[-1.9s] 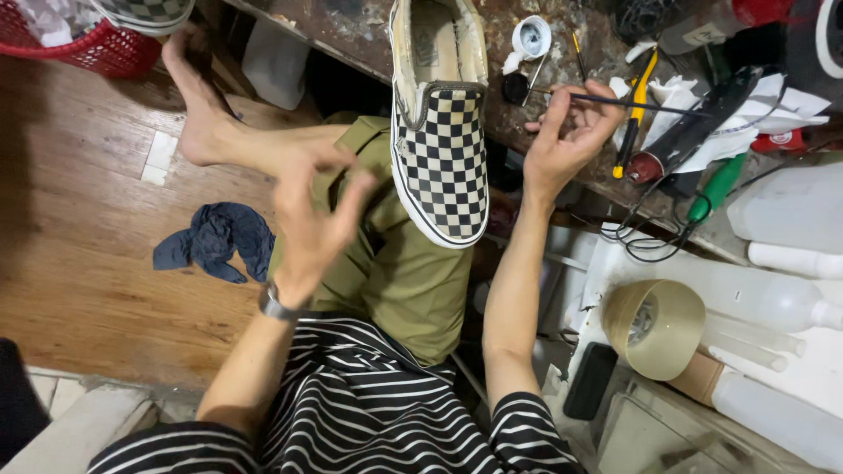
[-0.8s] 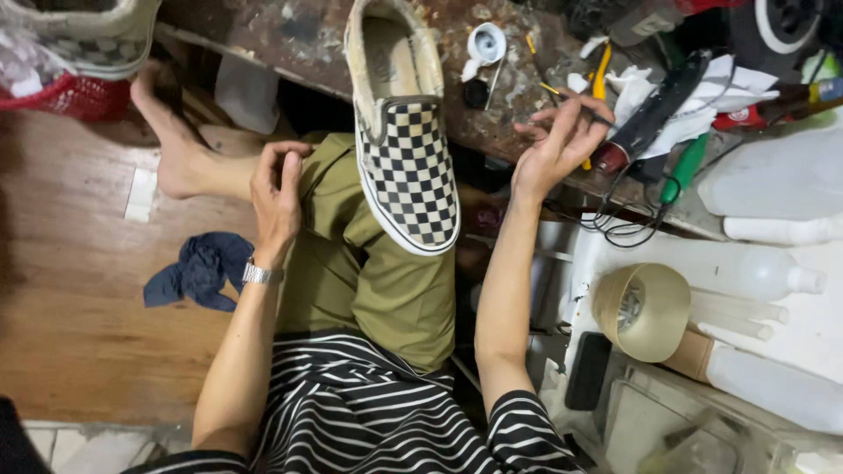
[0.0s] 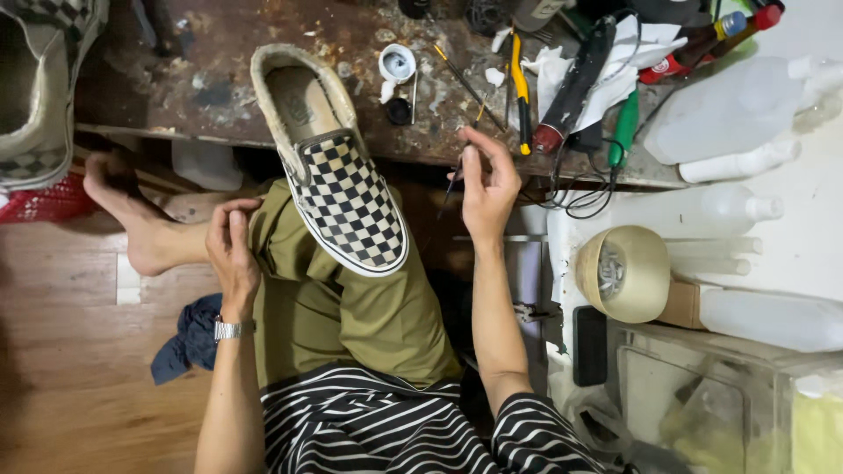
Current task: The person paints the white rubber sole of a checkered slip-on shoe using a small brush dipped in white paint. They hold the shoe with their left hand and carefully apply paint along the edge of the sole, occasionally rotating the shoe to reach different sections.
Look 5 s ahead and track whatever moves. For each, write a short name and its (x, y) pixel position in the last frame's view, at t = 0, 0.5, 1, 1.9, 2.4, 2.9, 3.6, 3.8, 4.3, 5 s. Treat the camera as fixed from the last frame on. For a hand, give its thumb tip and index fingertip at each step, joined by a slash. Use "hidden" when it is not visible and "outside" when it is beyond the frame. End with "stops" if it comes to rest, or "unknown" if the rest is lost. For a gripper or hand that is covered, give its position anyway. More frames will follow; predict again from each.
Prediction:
thin dark blue paintbrush: (460, 165) (433, 100) stops
long black paintbrush with gold ferrule: (508, 90) (549, 103) (653, 139) (516, 93) (511, 118) (506, 144) (479, 106) (469, 93) (446, 98) (492, 186)
right hand: (471, 149)/(468, 128) (429, 73)/(449, 43) outside (518, 70)/(526, 62) (518, 79)/(517, 75) (504, 149)/(509, 110) (433, 102)/(421, 105) (440, 92)/(433, 95) (421, 96)/(412, 100) (488, 189)/(483, 179)

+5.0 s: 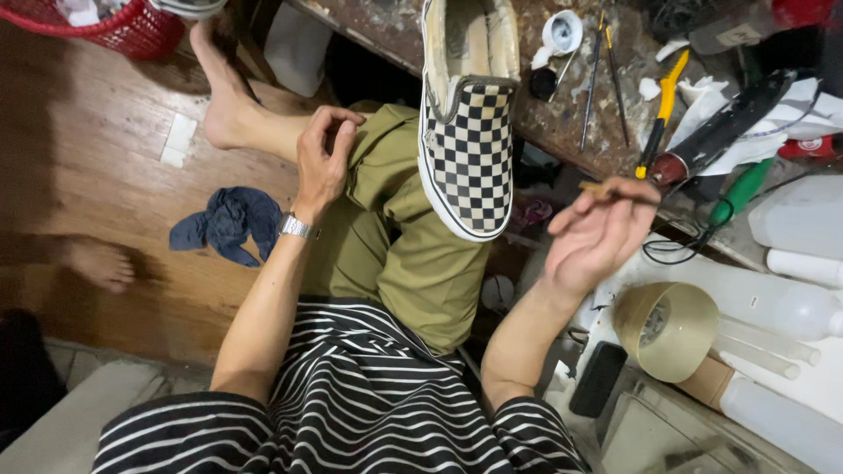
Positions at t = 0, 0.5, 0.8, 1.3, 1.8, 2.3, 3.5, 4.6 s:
long black paintbrush with gold ferrule: (635, 199) (613, 266) (591, 266) (575, 261) (578, 265) (578, 264) (575, 261) (579, 255)
left hand: (351, 119)/(360, 119) (383, 150)/(377, 138) (463, 219)/(450, 193) (464, 219)/(450, 200) stops
right hand: (630, 200)/(625, 187) (552, 248)/(584, 240) (524, 238)/(555, 234) (514, 235)/(541, 233) (514, 237)/(540, 235) (513, 239)/(538, 234) (510, 234)/(534, 233) (517, 235)/(545, 232)

